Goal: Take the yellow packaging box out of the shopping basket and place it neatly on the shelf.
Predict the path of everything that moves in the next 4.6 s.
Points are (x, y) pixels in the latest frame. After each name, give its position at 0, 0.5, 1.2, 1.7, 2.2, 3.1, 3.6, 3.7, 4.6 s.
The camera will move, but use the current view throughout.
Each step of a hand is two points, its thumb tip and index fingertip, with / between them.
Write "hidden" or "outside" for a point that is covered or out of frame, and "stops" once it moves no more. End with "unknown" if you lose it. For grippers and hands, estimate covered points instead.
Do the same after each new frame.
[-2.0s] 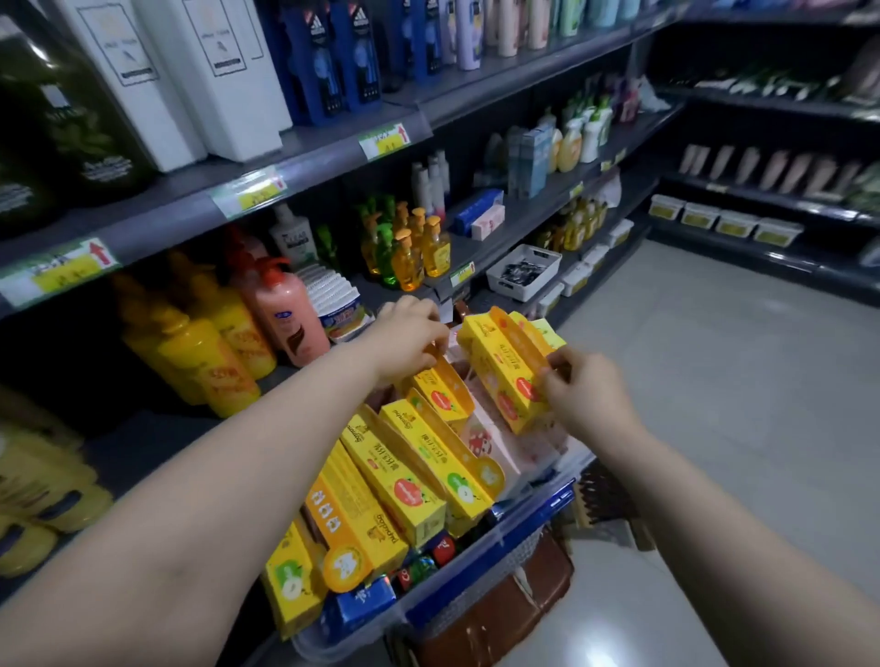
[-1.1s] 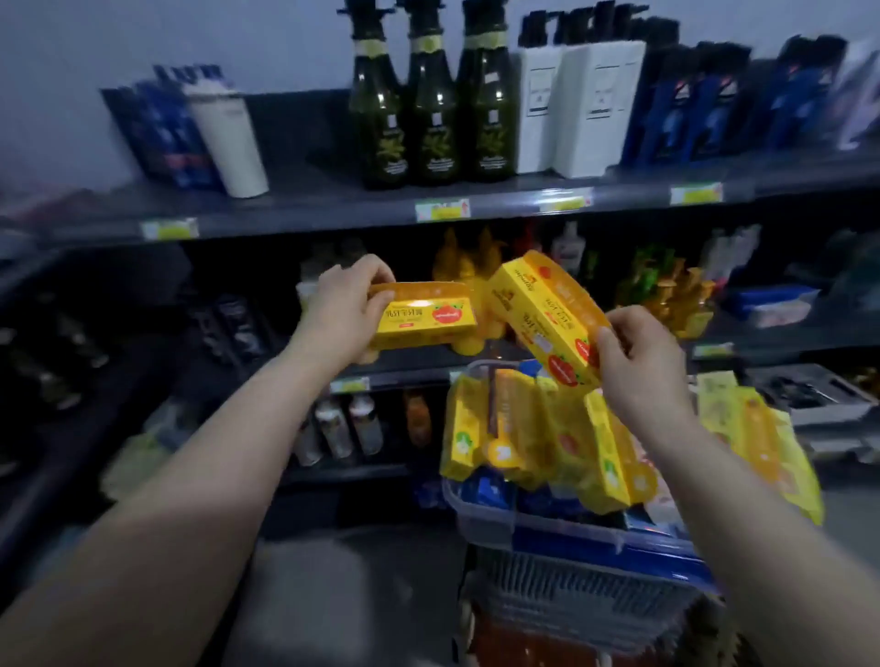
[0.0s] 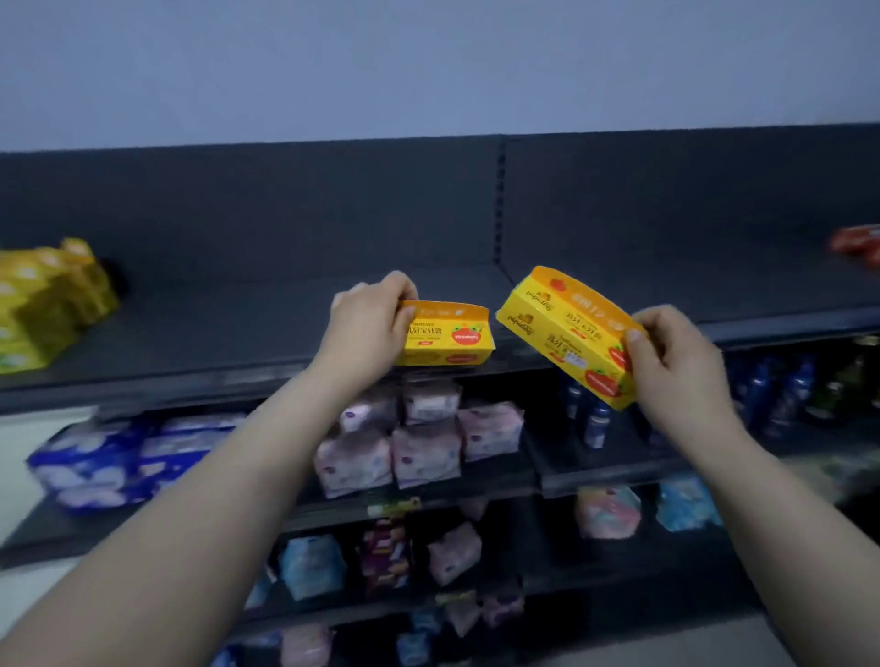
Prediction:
yellow strawberry box with orange arched flap: (440, 334) (243, 287) (152, 275) (162, 300) stops
yellow strawberry box with orange arched flap: (572, 336) (349, 262) (227, 261) (154, 266) (139, 262) hidden hidden hidden hidden
left hand: (405, 304)/(409, 301) (207, 271)/(208, 267) (152, 249)/(159, 254) (83, 219)/(113, 208) (169, 246)/(179, 228) (749, 487)/(768, 441) outside outside unknown
right hand: (632, 331)/(621, 336) (389, 244)/(384, 251) (264, 243)/(258, 248) (194, 245)/(189, 252) (224, 260)/(230, 233) outside unknown

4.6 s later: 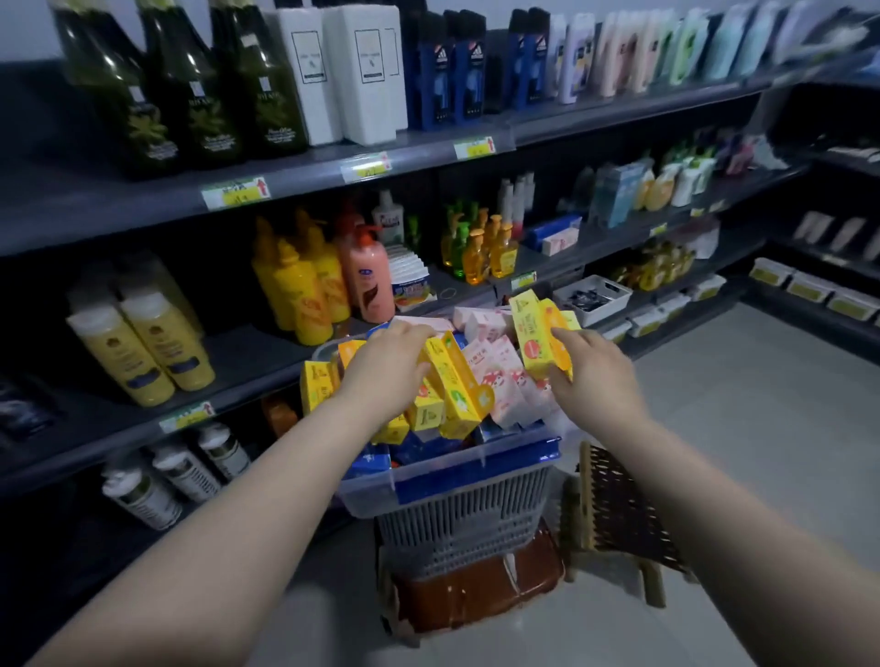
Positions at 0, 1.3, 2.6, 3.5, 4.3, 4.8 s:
yellow strawberry box with orange arched flap: (421, 399) (343, 344) hidden hidden hidden hidden
yellow strawberry box with orange arched flap: (539, 334) (430, 272) hidden hidden hidden hidden
left hand: (427, 359)/(433, 323) (318, 310)/(324, 310) unknown
right hand: (550, 366)/(556, 329) (460, 260)/(449, 254) unknown

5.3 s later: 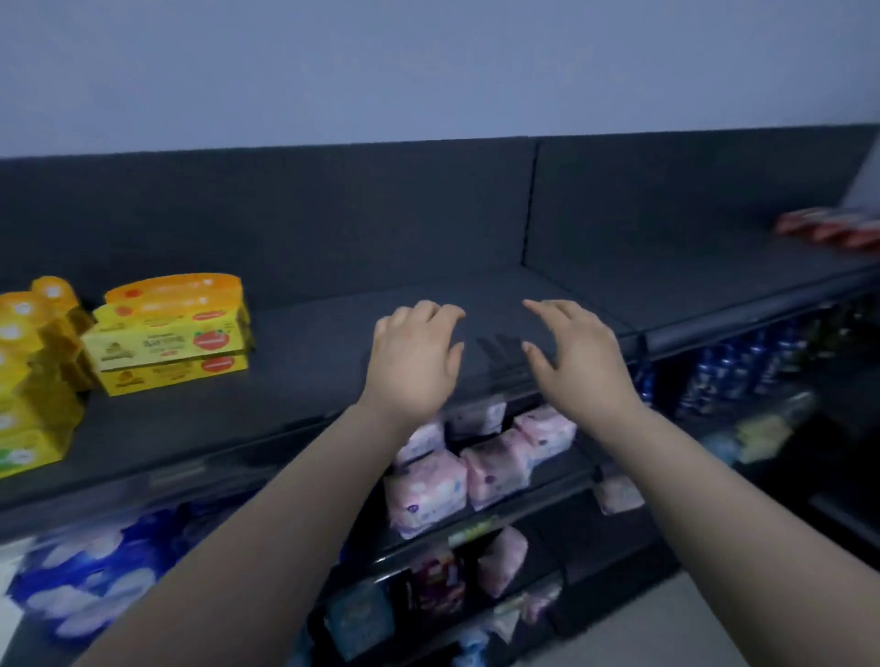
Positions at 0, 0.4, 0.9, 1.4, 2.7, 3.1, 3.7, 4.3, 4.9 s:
yellow strawberry box with round tab: outside outside outside outside outside outside outside (567, 504) (206, 417)
yellow green-apple box with round tab: hidden hidden hidden hidden hidden hidden outside (731, 475) (389, 374)
left hand: (455, 340)/(457, 310) (845, 443)/(841, 397) outside outside outside outside outside (555, 467)/(538, 464) (150, 382)/(171, 377)
right hand: (528, 344)/(529, 304) outside outside outside unknown

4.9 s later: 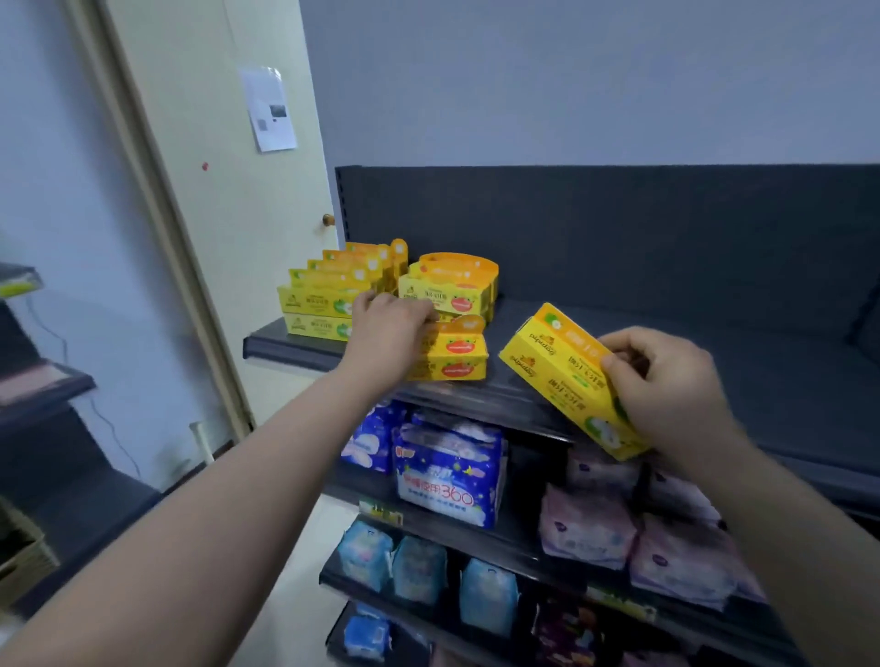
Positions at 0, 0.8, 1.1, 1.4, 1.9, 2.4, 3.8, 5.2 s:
yellow strawberry box with round tab: (437, 352) (422, 330) stops
yellow green-apple box with round tab: (575, 381) (413, 293) (328, 292) (309, 318) (326, 325) stops
left hand: (417, 314)/(430, 317) (371, 270)/(373, 253) (286, 289)/(291, 267) (275, 324)/(271, 310) (304, 312)/(302, 276) (562, 463)/(588, 399) unknown
right hand: (609, 358)/(588, 354) (423, 263)/(413, 258) (346, 263)/(345, 254) (325, 315)/(347, 280) (353, 329)/(375, 292) (629, 490)/(698, 426) unknown

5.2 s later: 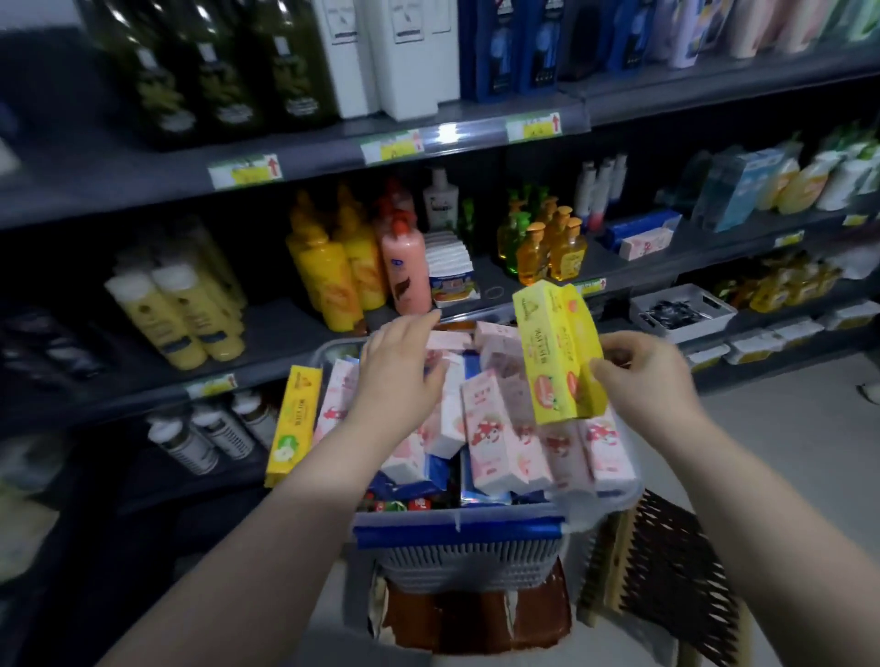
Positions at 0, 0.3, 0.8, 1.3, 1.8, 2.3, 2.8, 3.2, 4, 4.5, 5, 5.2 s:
yellow green-apple box with round tab: (294, 424) (294, 424) (304, 424) (296, 440) (297, 451) (257, 464) outside hidden hidden hidden hidden hidden
lemon-yellow peach box: (558, 352) (433, 347) (392, 375) (354, 386) (386, 401) (376, 397) outside hidden hidden hidden hidden hidden
left hand: (441, 356)/(435, 306) (299, 398)/(272, 360) (298, 428)/(263, 404) (300, 448)/(282, 448) (290, 416)/(322, 398) (245, 441)/(238, 438) outside unknown
right hand: (598, 360)/(579, 351) (472, 342)/(457, 333) (427, 365)/(411, 359) (392, 378)/(373, 373) (426, 395)/(401, 388) (416, 388)/(392, 379) outside unknown

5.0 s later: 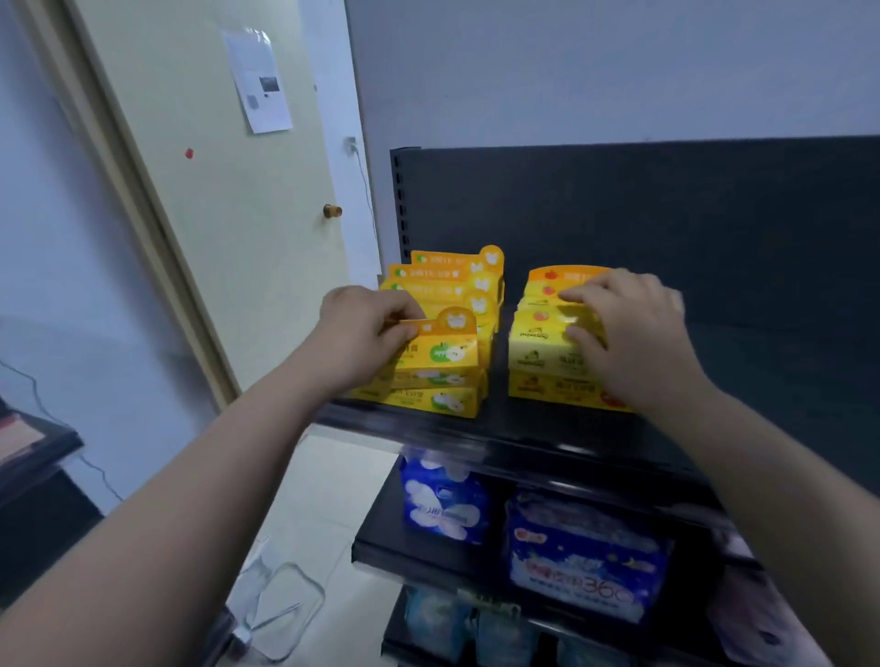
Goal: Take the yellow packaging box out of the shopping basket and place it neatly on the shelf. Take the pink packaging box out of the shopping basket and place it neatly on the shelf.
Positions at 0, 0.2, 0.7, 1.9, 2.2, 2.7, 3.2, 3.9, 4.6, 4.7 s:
lemon-yellow peach box: (567, 341) (593, 346) (593, 346) hidden hidden hidden hidden hidden hidden hidden
left hand: (416, 317)/(420, 318) (428, 319)/(430, 311) (407, 363)/(374, 297) unknown
right hand: (571, 327)/(563, 294) (478, 347)/(494, 313) (452, 358)/(492, 304) unknown

